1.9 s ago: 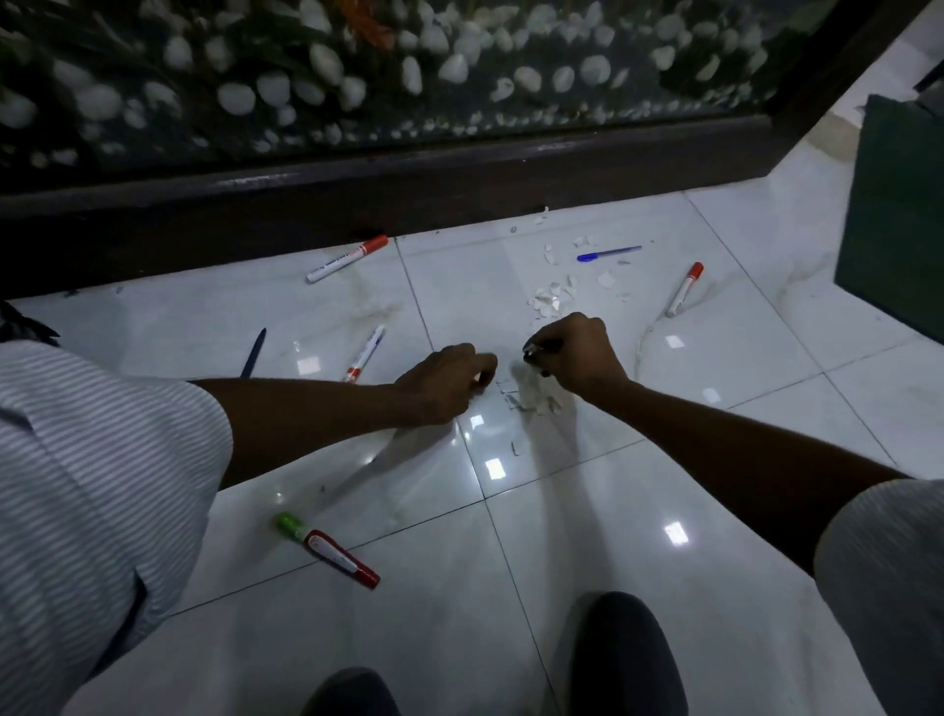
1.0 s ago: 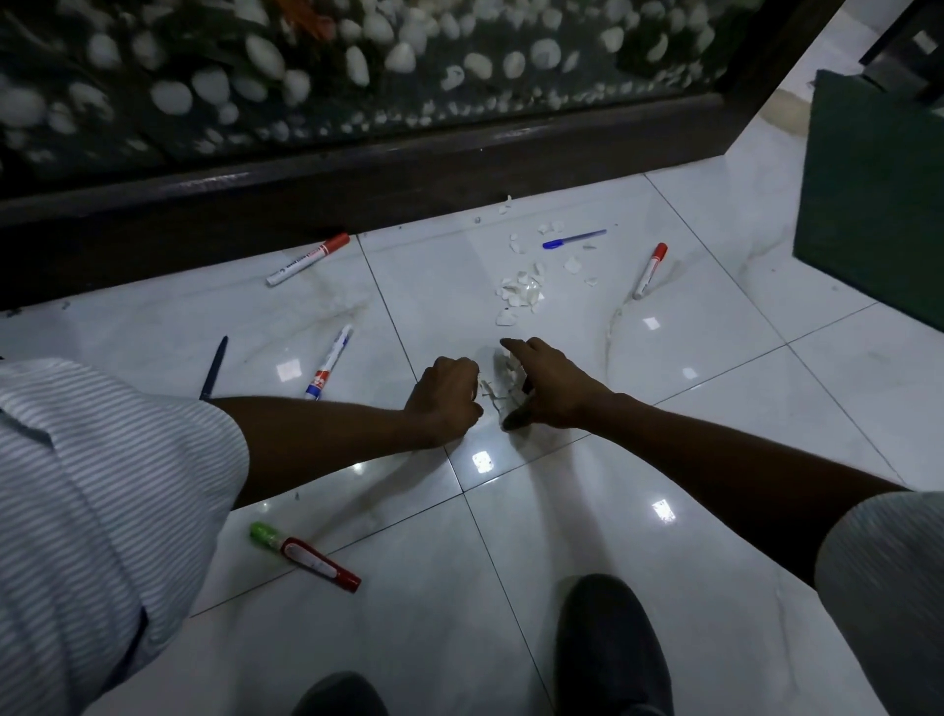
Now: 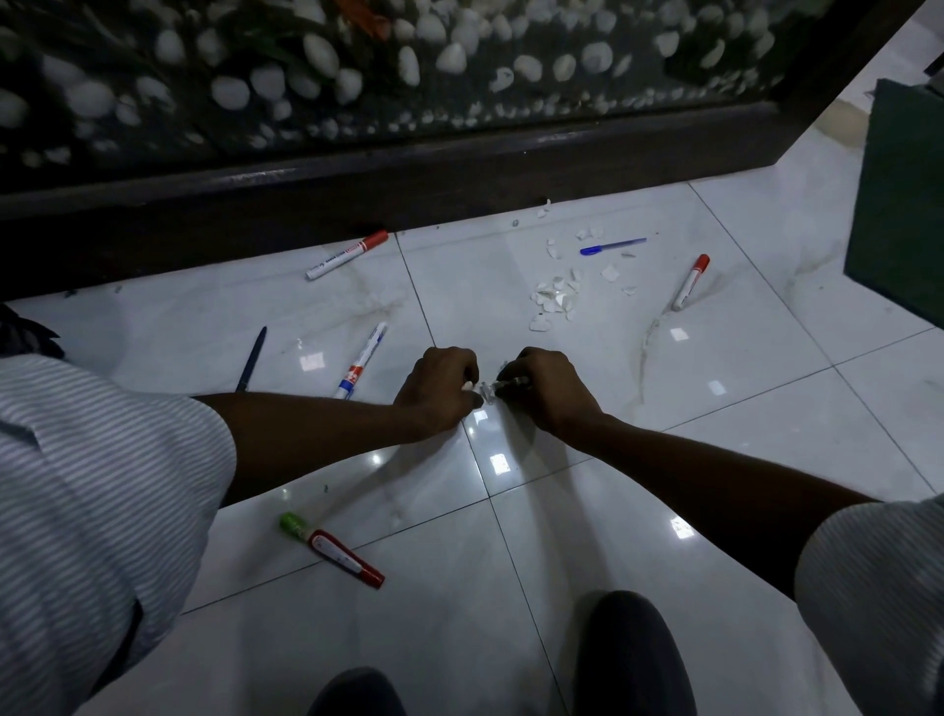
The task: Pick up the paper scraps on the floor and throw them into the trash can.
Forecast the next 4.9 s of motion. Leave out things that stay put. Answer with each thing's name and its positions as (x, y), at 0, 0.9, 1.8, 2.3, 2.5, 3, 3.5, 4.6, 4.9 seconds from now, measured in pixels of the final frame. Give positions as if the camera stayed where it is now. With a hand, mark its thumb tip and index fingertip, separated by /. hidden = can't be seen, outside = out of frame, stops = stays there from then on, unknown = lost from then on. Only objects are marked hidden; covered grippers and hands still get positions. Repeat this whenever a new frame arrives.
bunch of white paper scraps: (509, 384) (544, 389) (531, 387) (517, 384) (516, 390) (519, 392) (526, 392) (225, 260) outside
small bunch of white paper scraps: (476, 388) (506, 392) (466, 428) (470, 436) (478, 442) (484, 444) (487, 441) (106, 173) outside
left hand: (481, 402)/(473, 385) (509, 398)/(507, 379) (473, 408)/(477, 402) (457, 444)/(472, 429) (456, 442)/(470, 426) (495, 471)/(476, 413) (491, 442)/(477, 443) (110, 198)/(85, 190) outside
right hand: (505, 390)/(500, 388) (542, 393)/(547, 394) (531, 397)/(534, 394) (513, 395)/(515, 391) (514, 398)/(517, 394) (520, 402)/(523, 398) (528, 399)/(531, 396) (220, 280)/(226, 268) outside

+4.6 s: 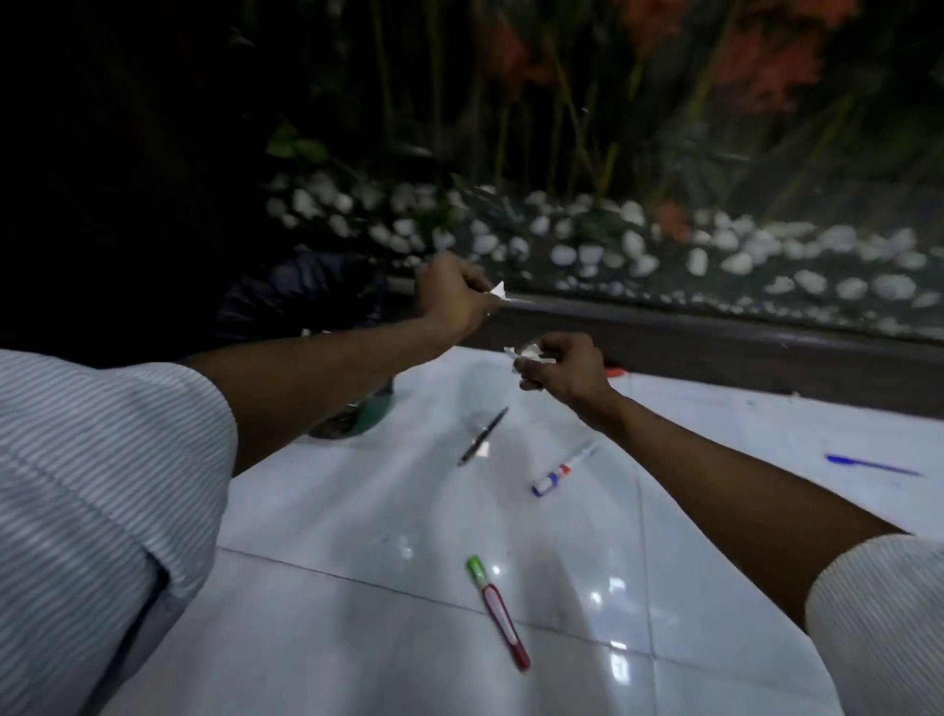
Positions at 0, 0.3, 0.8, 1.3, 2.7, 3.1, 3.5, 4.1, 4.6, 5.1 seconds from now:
black-lined trash can: (313, 337) (313, 337) (313, 337) (320, 350) (502, 378) (565, 357) stops
blue ballpoint pen: (870, 465) (870, 465) (870, 465) (870, 465) (870, 465) (870, 465) (870, 465) (847, 438) (719, 395) (719, 389)
bunch of white paper scraps: (525, 356) (378, 278) (323, 339) (323, 339) hidden hidden hidden hidden hidden hidden
small bunch of white paper scraps: (497, 291) (325, 270) (312, 341) (312, 341) hidden hidden hidden hidden hidden hidden
left hand: (496, 305)/(486, 298) (328, 276)/(318, 274) (272, 319)/(283, 318) (301, 289)/(308, 295) (689, 343)/(697, 348) (750, 457)/(762, 446) (830, 451)/(841, 439) (788, 444)/(803, 426) (688, 409)/(691, 391) (697, 404)/(699, 401)
right hand: (520, 367)/(525, 361) (372, 291)/(383, 292) (325, 310)/(324, 293) (377, 357)/(360, 349) (702, 448)/(697, 426) (852, 490)/(841, 460) (894, 505)/(871, 482) (891, 496)/(880, 467) (818, 462)/(790, 435) (770, 439)/(768, 396)

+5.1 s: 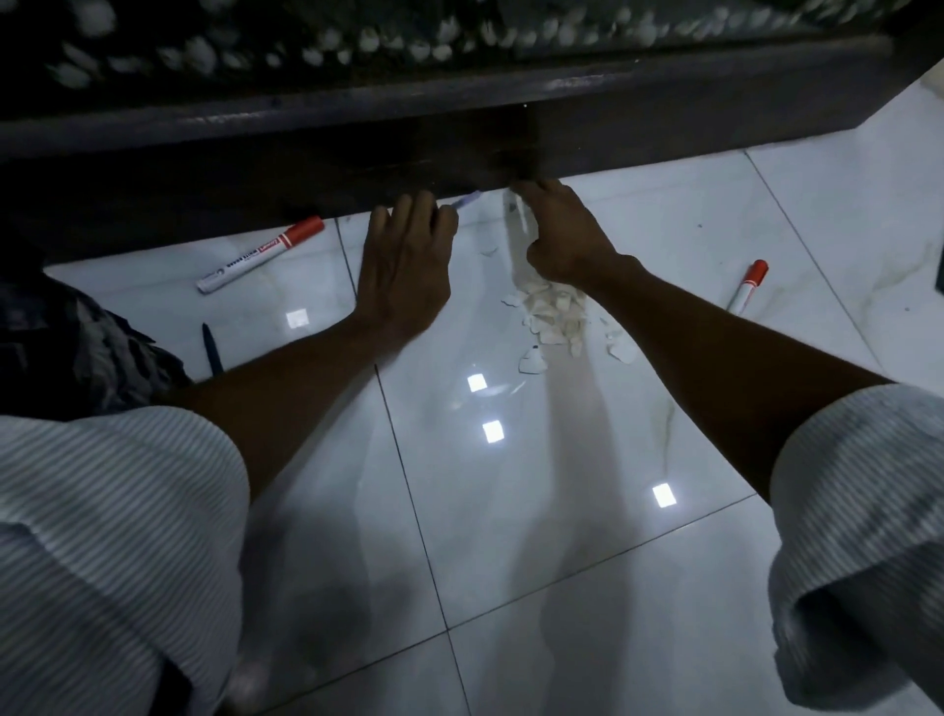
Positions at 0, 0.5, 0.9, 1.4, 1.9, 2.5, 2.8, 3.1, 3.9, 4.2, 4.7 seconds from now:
blue ballpoint pen: (454, 205) (430, 219) stops
pile of white paper scraps: (553, 313) (542, 313) (543, 317) (545, 319) (555, 338) (564, 331) (562, 332) (572, 333) (556, 333) (588, 337) (603, 333)
left hand: (434, 240)/(436, 232) (481, 270)/(482, 214) (472, 258)/(485, 245) (490, 306)/(493, 272) (533, 402)/(524, 303) (544, 367)/(527, 306) (556, 384)/(549, 302) (558, 353)/(547, 320) (529, 345)/(524, 331) (524, 369)/(512, 343) (509, 345)/(500, 333)
right hand: (534, 253)/(520, 190) (562, 289)/(533, 261) (526, 258)/(510, 199) (580, 320)/(543, 283) (605, 378)/(607, 318) (606, 368)/(600, 315) (553, 392)/(572, 300) (555, 380)/(573, 326) (554, 346)/(568, 363) (588, 352)/(599, 368) (595, 355)/(603, 355)

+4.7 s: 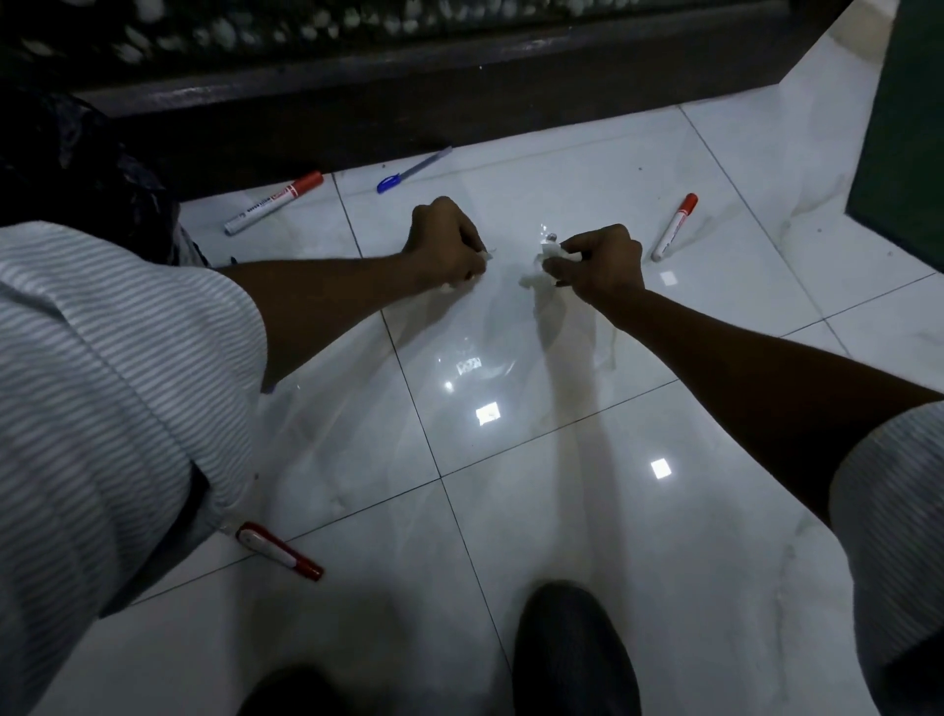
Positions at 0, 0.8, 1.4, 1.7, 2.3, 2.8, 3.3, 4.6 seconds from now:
black-lined trash can: (81, 185) (81, 185) (81, 185) (81, 185) (81, 185) (81, 185) (81, 185) outside
pile of white paper scraps: (558, 254) (199, 22) (76, 268) stops
left hand: (480, 263)/(472, 256) outside outside outside (423, 190)/(438, 185) (492, 253)/(489, 241) (446, 207)/(453, 200) (10, 259)/outside
right hand: (548, 265)/(556, 267) (153, 41)/(181, 23) (18, 209)/outside (99, 115)/(95, 96) (541, 233)/(553, 217) (551, 242)/(551, 238) (505, 227)/(504, 230) (65, 168)/(20, 155)

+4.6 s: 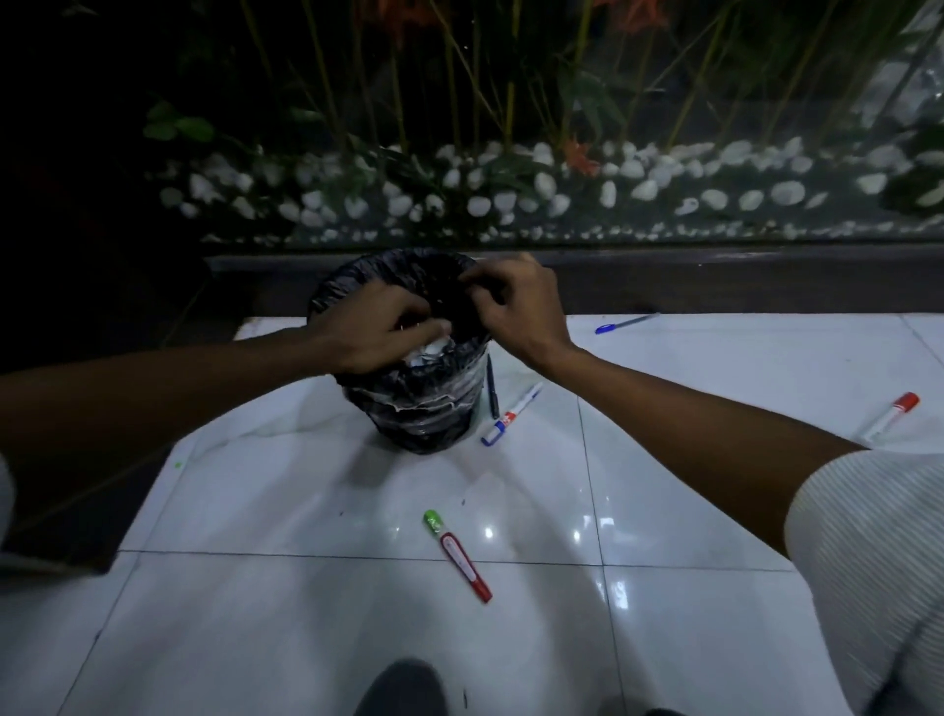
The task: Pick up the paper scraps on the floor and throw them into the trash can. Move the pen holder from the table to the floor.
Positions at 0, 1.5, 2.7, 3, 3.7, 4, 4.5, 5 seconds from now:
black-lined trash can: (410, 354) (239, 299) hidden hidden hidden hidden hidden (234, 292)
left hand: (445, 323)/(412, 342) (275, 258)/(271, 239) unknown
right hand: (481, 288)/(464, 280) (289, 265)/(282, 247) unknown

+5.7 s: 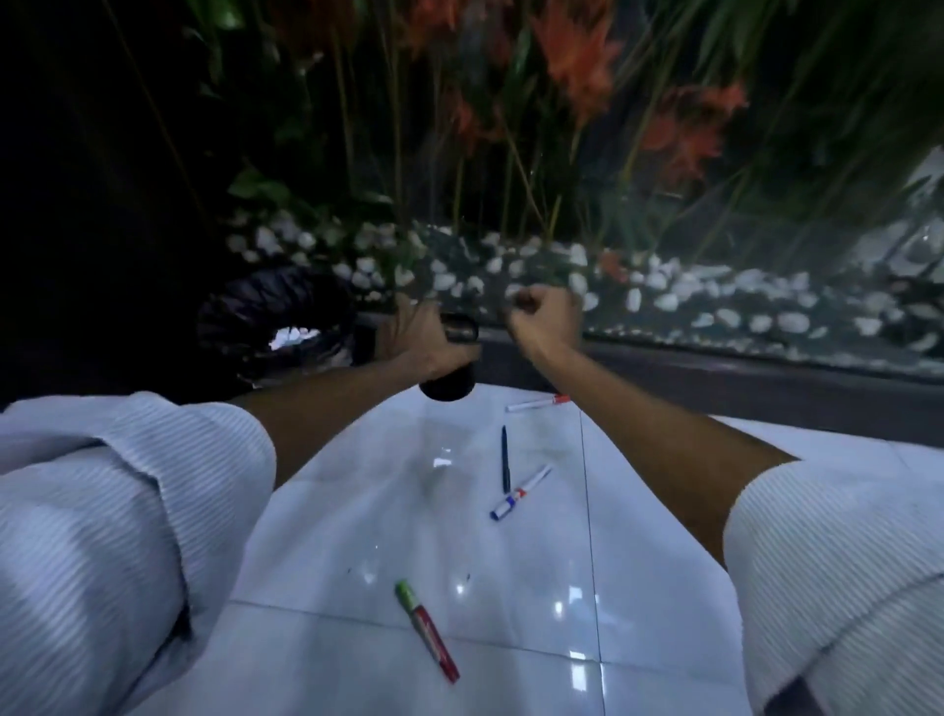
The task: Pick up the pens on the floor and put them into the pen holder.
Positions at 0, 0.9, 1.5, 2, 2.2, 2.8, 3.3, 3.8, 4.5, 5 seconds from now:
black mesh pen holder: (448, 362) (451, 462) stops
red correction pen with green cap: (428, 630) (428, 630) (428, 631) (453, 523) (456, 436) stops
white marker with blue cap: (521, 493) (514, 512) (505, 520) (516, 527) (499, 476) (468, 424) (432, 441) stops
black pen: (504, 459) (504, 459) (527, 520) (546, 571) (487, 527) (463, 450) (465, 442) hidden hidden hidden
white marker with red cap: (538, 403) (538, 403) (538, 403) (538, 403) (538, 403) (538, 403) (538, 403) (538, 403) (550, 412) (474, 368)
blue ballpoint pen: hidden (633, 415) (633, 415) (633, 415) (633, 415) (633, 415) (633, 415) (633, 415) (557, 406) (489, 398)
left hand: (487, 353)/(441, 313) (434, 579)/(435, 534) (406, 648)/(420, 604) (451, 523)/(441, 512) (455, 433)/(446, 430) (411, 434)/(413, 437) (463, 392)/(470, 389) (551, 396)/(550, 388) (542, 426)/(536, 412) (472, 394)/(476, 374)
right hand: (503, 310)/(504, 314) (530, 507)/(516, 489) (516, 533)/(520, 499) (506, 535)/(522, 523) (494, 476)/(497, 477) (467, 429)/(475, 424) (514, 420)/(503, 417) (592, 447)/(592, 417) (600, 445)/(600, 439) (503, 380)/(507, 374)

